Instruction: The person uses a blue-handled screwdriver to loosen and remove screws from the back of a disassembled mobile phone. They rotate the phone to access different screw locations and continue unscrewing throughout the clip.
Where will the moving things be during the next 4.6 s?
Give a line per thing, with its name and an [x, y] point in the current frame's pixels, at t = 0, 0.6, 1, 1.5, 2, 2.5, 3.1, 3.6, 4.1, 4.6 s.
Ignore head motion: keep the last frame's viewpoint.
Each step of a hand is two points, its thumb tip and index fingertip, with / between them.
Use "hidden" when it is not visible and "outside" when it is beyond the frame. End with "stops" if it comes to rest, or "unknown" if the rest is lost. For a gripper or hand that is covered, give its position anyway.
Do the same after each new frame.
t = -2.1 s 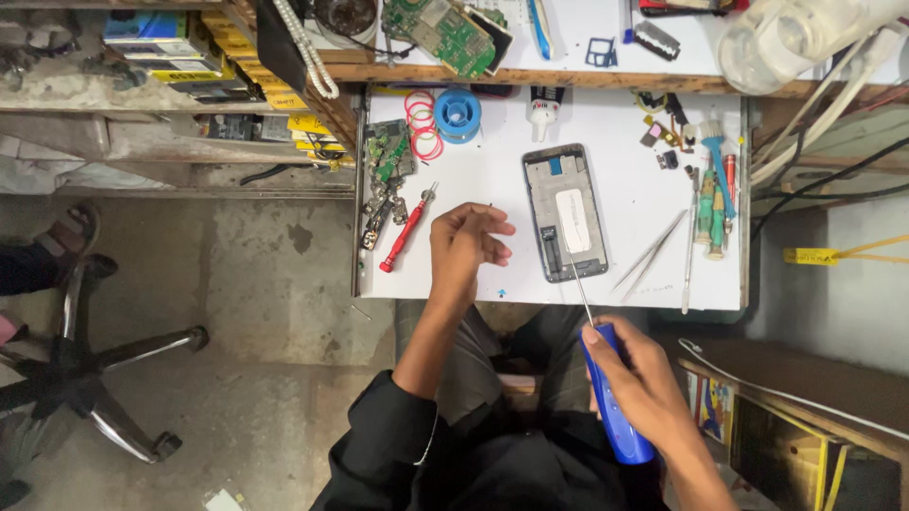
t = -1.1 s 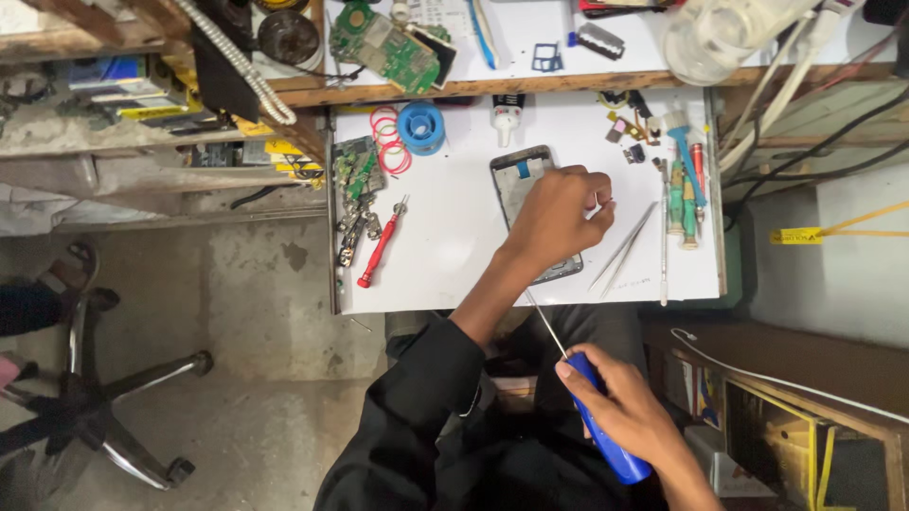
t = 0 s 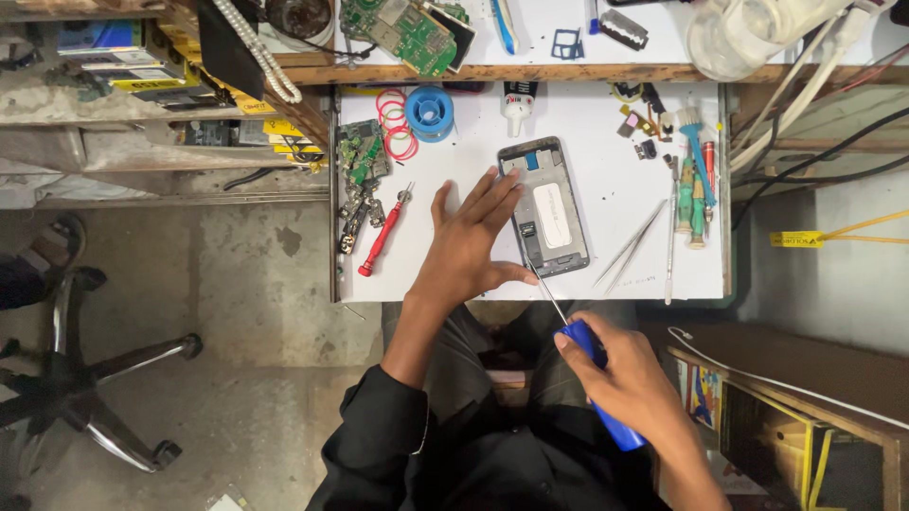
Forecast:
blue-handled screwdriver: [592, 372] [593, 372] [602, 363] [594, 337] [602, 347] [607, 352] [603, 335] [592, 321] [580, 319] [610, 335]
right hand: [559, 339]/[573, 330] [558, 339]/[572, 334] [552, 321]/[585, 336] [549, 300]/[570, 314] [548, 307]/[575, 321] [547, 315]/[578, 333] [549, 298]/[569, 314] [541, 281]/[567, 296] [535, 279]/[566, 289] [548, 297]/[575, 309]

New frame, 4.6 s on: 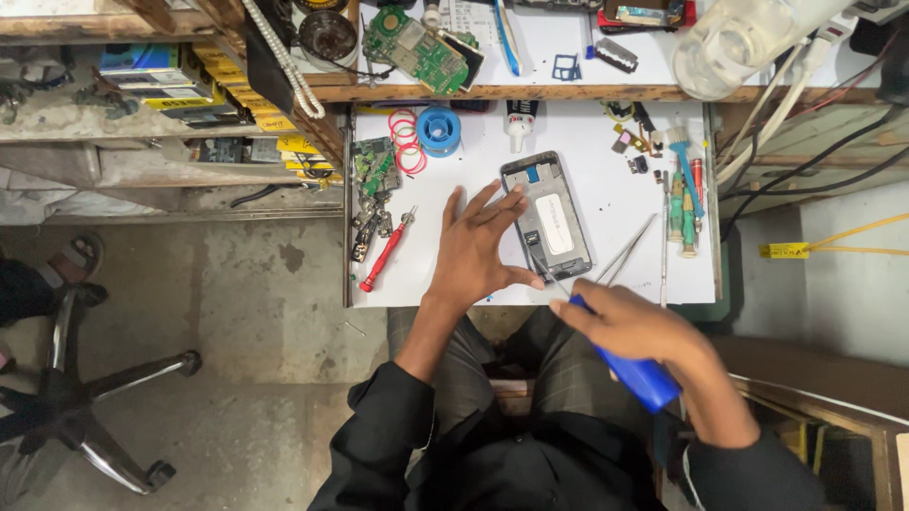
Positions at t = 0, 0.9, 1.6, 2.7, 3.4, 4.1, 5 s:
blue-handled screwdriver: [609, 342] [614, 345] [585, 323] [612, 345] [612, 349] [606, 344] [596, 354]
disassembled phone frame: [547, 219] [546, 218] [547, 219] [557, 237] stops
left hand: [542, 295]/[522, 204] [541, 294]/[521, 205] [541, 292]/[520, 201] [555, 297]/[515, 186] stops
right hand: [549, 306]/[575, 319] [553, 307]/[573, 318] [553, 293]/[565, 292] [562, 311]/[566, 283] [562, 310]/[586, 316] [551, 301]/[579, 318] [559, 319]/[575, 310]

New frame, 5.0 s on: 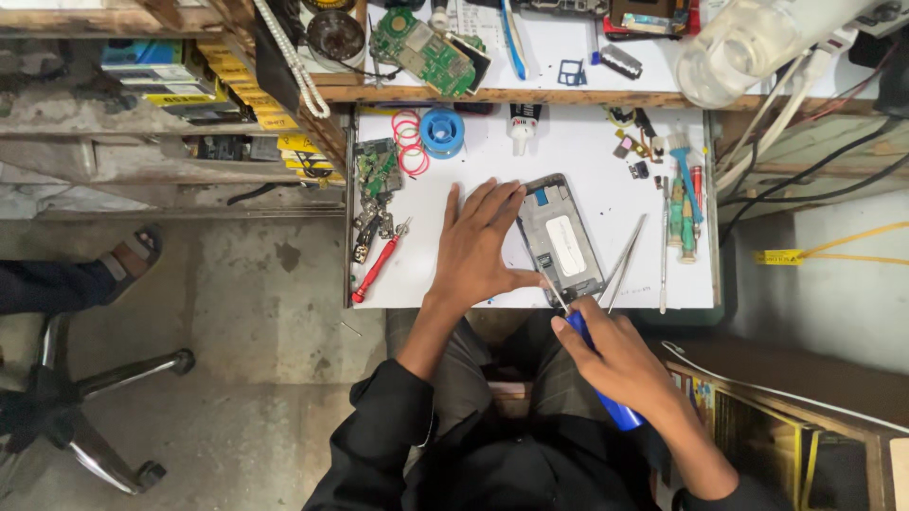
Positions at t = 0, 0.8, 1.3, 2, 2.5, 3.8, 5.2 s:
blue-handled screwdriver: [594, 358] [562, 361] [585, 374] [605, 370] [610, 373] [615, 352] [604, 332]
left hand: [542, 287]/[517, 191] [500, 216]/[515, 217] [504, 241]/[512, 193] [549, 297]/[522, 203] [550, 298]/[521, 202] [552, 295]/[514, 192] [546, 289]/[515, 195]
right hand: [558, 322]/[573, 314] [537, 321]/[539, 320] [564, 331]/[562, 331] [564, 334]/[572, 336] [569, 336]/[581, 336] [561, 317]/[586, 325] [546, 288]/[572, 299]

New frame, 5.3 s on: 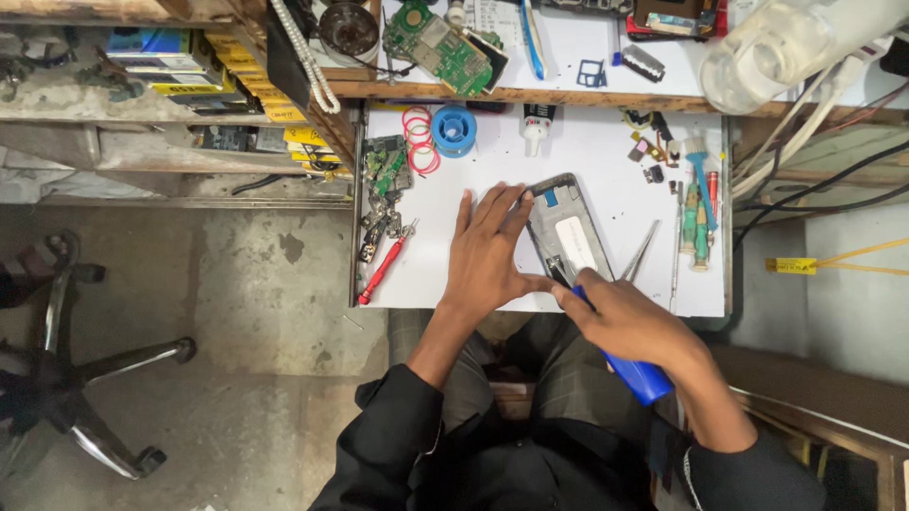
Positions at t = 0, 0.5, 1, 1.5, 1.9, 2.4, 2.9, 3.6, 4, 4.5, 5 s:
blue-handled screwdriver: [611, 335] [603, 328] [603, 324] [628, 351] [598, 338] [604, 343] [595, 312] [610, 320] [619, 363] [625, 359] [612, 337]
left hand: [553, 291]/[527, 195] [553, 287]/[527, 194] [555, 287]/[525, 193] [563, 295]/[527, 190] [539, 240]/[542, 237] [504, 200]/[491, 221] [538, 237]/[517, 243] [548, 264]/[528, 202] [563, 284]/[532, 208] stops
right hand: [556, 290]/[580, 303] [554, 285]/[578, 292] [554, 282]/[581, 290] [581, 311]/[591, 311] [564, 317]/[582, 297] [569, 318]/[586, 303] [563, 281]/[581, 271] [584, 281]/[584, 280] [576, 329]/[584, 332] [577, 322]/[600, 330] [566, 298]/[589, 301]

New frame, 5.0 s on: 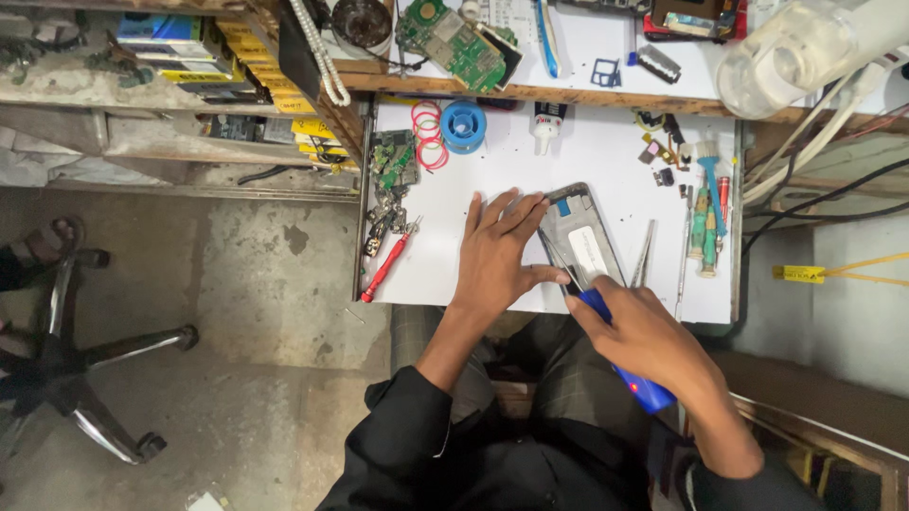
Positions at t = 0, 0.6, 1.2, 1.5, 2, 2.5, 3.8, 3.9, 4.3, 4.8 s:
blue-handled screwdriver: [615, 339] [621, 338] [604, 338] [586, 346] [579, 350] [576, 352] [630, 306] [629, 302] [625, 302] [618, 288]
disassembled phone frame: [581, 250] [578, 253] [577, 251] [579, 250] [581, 248] [580, 248] [564, 261] stops
left hand: [568, 282]/[542, 202] [564, 284]/[541, 200] [563, 283]/[540, 199] [559, 282]/[541, 199] [566, 282]/[539, 202] [564, 283]/[539, 203] [535, 278]/[542, 199] stops
right hand: [569, 299]/[593, 303] [580, 308]/[599, 307] [569, 304]/[589, 303] [557, 308]/[580, 312] [554, 309]/[575, 317] [547, 312]/[567, 316] [590, 302]/[613, 288] [591, 299]/[614, 286] [588, 298]/[609, 285] [581, 282]/[607, 279]

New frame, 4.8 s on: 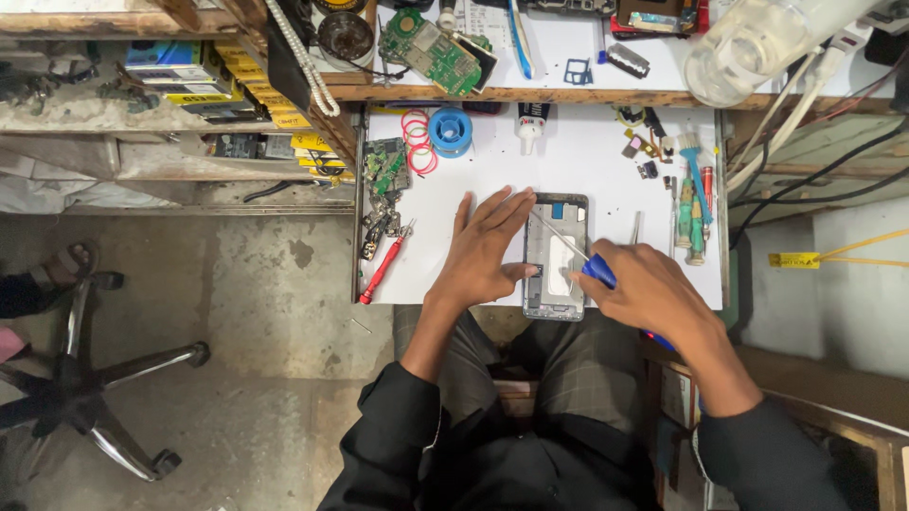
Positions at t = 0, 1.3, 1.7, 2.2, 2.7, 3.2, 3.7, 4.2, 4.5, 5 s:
blue-handled screwdriver: [614, 282] [611, 348] [598, 358] [571, 350] [564, 359] [558, 360] [552, 365] [556, 357] [551, 377] [570, 375]
left hand: [531, 278]/[532, 199] [549, 291]/[532, 194] [546, 272]/[529, 193] [525, 242]/[538, 241] [517, 238]/[535, 240] [524, 238]/[533, 237] [521, 229]/[533, 233] [522, 226]/[537, 234] [502, 208]/[517, 216] [478, 195]/[486, 221]
right hand: [577, 278]/[603, 274] [565, 314]/[592, 313] [564, 328]/[584, 313] [548, 327]/[563, 307] [543, 328]/[553, 312] [533, 325]/[543, 313] [546, 314]/[528, 320] [532, 321]/[541, 313] [562, 319]/[524, 334] [582, 320]/[547, 327]

